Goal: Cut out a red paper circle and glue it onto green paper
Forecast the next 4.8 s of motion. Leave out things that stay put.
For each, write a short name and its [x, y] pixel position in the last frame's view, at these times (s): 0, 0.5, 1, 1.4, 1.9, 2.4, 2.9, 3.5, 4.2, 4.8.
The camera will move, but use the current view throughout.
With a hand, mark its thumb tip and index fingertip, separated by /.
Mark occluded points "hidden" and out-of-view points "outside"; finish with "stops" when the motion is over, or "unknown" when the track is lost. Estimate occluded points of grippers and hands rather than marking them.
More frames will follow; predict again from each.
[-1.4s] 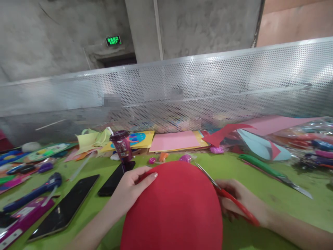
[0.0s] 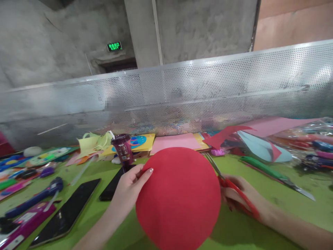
right hand: [218, 190]/[225, 193] [217, 192]/[224, 197] [216, 191]/[220, 197] [217, 193]/[224, 197] [218, 194]/[226, 196] [216, 193]/[222, 197] [214, 191]/[222, 198] [216, 191]/[228, 195] [219, 196]/[224, 199] [219, 196]/[224, 200]

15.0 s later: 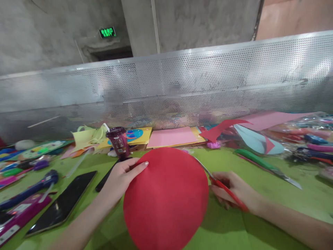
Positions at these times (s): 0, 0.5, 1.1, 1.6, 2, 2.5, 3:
red paper circle: [166, 195] [164, 195] [164, 195] [165, 194] [162, 173] [152, 153] [161, 216]
red-handled scissors: [217, 182] [218, 182] [217, 183] [219, 179] [223, 171] [225, 162] hidden
left hand: [148, 163]/[151, 156] [147, 162]/[150, 156] [147, 163]/[150, 156] [146, 162]/[149, 156] [140, 154]/[142, 150] [133, 151]/[134, 148] [154, 179]/[152, 182]
right hand: [209, 186]/[217, 193] [209, 187]/[219, 194] [209, 189]/[219, 195] [210, 186]/[219, 189] [212, 173]/[222, 181] [217, 170]/[225, 169] unknown

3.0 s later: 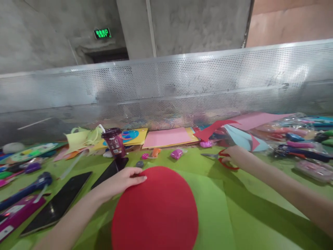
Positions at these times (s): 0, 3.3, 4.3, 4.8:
red paper circle: [156, 210] [156, 172] [169, 165] [170, 158]
red-handled scissors: hidden [226, 158] [210, 158] [209, 158]
green paper sheet: [208, 215] [190, 187] [178, 198] [178, 198]
left hand: [148, 176]/[147, 179] [143, 157]/[145, 157] [151, 151]/[151, 151] [150, 150]/[151, 155]

